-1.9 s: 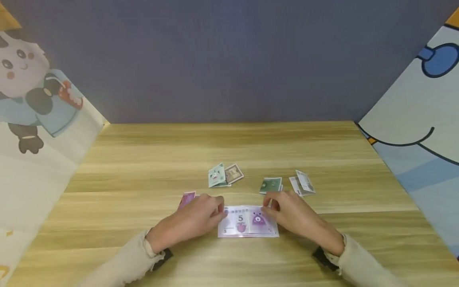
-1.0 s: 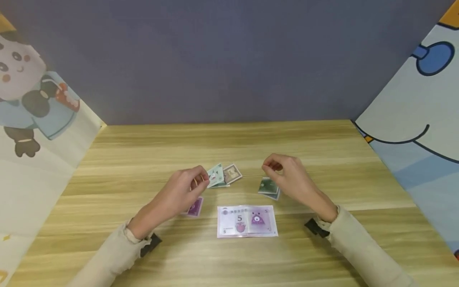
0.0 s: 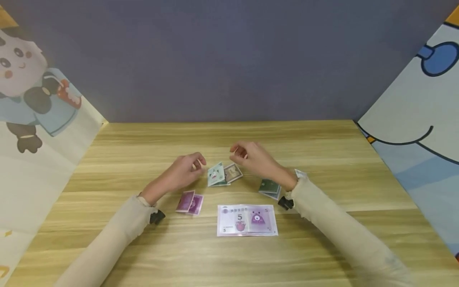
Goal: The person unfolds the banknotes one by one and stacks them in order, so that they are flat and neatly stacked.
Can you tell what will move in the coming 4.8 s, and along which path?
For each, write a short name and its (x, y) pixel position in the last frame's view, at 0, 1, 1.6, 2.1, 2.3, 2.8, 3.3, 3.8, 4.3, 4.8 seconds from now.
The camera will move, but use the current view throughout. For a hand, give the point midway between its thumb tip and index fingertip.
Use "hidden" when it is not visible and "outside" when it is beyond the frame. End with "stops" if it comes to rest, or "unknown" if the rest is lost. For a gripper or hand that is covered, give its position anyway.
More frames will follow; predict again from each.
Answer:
light green 2 banknote: (216, 175) (218, 181) (210, 172) (207, 165) (211, 162) (219, 164) (226, 172) (231, 184) (230, 189) (232, 193)
left hand: (206, 169) (210, 178) (202, 168) (198, 163) (201, 160) (208, 162) (215, 164) (232, 172) (234, 180) (227, 183)
right hand: (232, 156) (221, 178) (227, 169) (223, 158) (221, 158) (229, 161) (234, 168) (235, 176) (235, 183) (234, 184)

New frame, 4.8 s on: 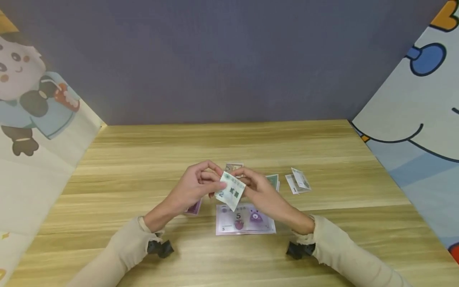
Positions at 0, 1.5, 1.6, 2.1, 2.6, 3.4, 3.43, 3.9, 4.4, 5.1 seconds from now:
light green 2 banknote: (231, 191) (236, 193) (237, 192) (244, 194) (248, 206) (246, 219) stops
left hand: (225, 182) (219, 186) (219, 186) (219, 197) (223, 209) (226, 219) stops
right hand: (233, 182) (250, 182) (254, 182) (266, 190) (268, 200) (265, 215) (265, 215) (264, 213) (265, 213) (270, 201)

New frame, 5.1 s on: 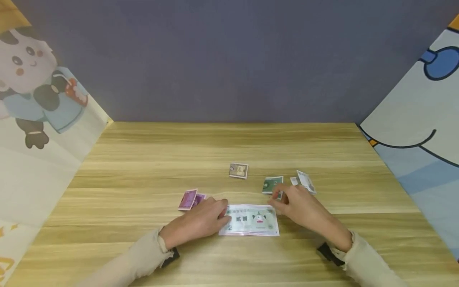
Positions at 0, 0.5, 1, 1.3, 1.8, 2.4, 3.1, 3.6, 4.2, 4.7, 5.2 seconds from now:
pale olive 1 banknote: (305, 181) (305, 181) (301, 185) (301, 187) (302, 188) (301, 175) (273, 184) (253, 198) (246, 194) (242, 197) (242, 198)
left hand: (228, 221) (229, 222) (229, 224) (229, 224) (229, 224) (230, 223) (238, 192) (243, 201) (238, 199) (233, 199) (230, 201)
right hand: (274, 203) (305, 168) (302, 177) (303, 180) (307, 184) (305, 171) (275, 179) (255, 192) (248, 179) (243, 187) (253, 192)

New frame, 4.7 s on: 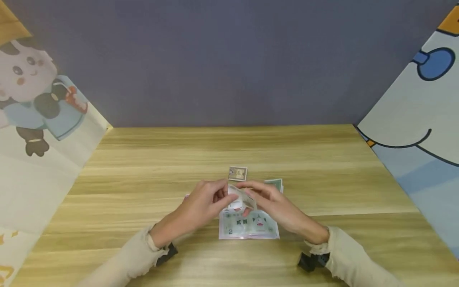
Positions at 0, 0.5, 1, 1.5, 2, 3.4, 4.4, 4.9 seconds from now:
pale olive 1 banknote: (242, 199) (245, 198) (247, 201) (247, 212) (246, 220) (247, 223) (234, 227) (234, 227)
left hand: (233, 202) (229, 203) (224, 202) (222, 212) (224, 221) (224, 228) (209, 215) (187, 198)
right hand: (242, 189) (252, 194) (271, 199) (276, 209) (274, 219) (272, 224) (252, 207) (237, 198)

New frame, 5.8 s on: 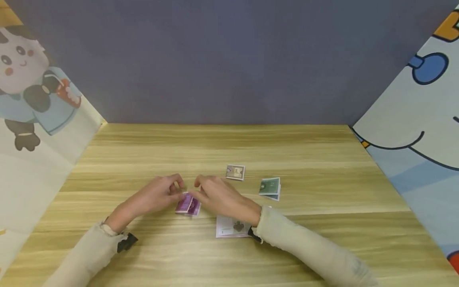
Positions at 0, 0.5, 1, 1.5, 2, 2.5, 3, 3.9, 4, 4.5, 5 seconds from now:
magenta banknote: (188, 205) (188, 208) (189, 211) (193, 203) (204, 190) (222, 191) (231, 187) (236, 191) (237, 192) (237, 197) (240, 196)
left hand: (184, 195) (186, 204) (187, 211) (190, 207) (200, 196) (212, 196) (230, 198) (230, 189) (234, 188) (236, 192) (224, 195)
right hand: (194, 192) (195, 205) (197, 209) (200, 202) (212, 186) (231, 192) (240, 189) (246, 193) (245, 193) (244, 188) (255, 196)

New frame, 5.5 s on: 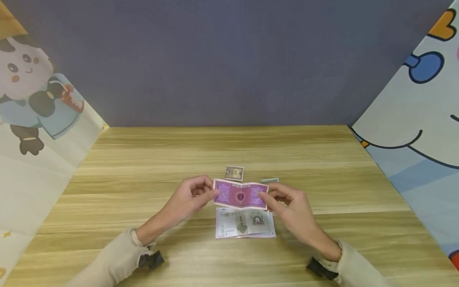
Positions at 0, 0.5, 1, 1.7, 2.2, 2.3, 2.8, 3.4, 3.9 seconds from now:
magenta banknote: (241, 195) (243, 203) (245, 218) stops
dark green banknote: (270, 181) (270, 181) (270, 181) (270, 181) (270, 181) (270, 181) (270, 181) (268, 188) (269, 192)
left hand: (217, 196) (220, 207) (223, 222) (222, 226) stops
right hand: (263, 197) (265, 203) (263, 217) (263, 220) (262, 218) (261, 217) (263, 213) (273, 182) (273, 189)

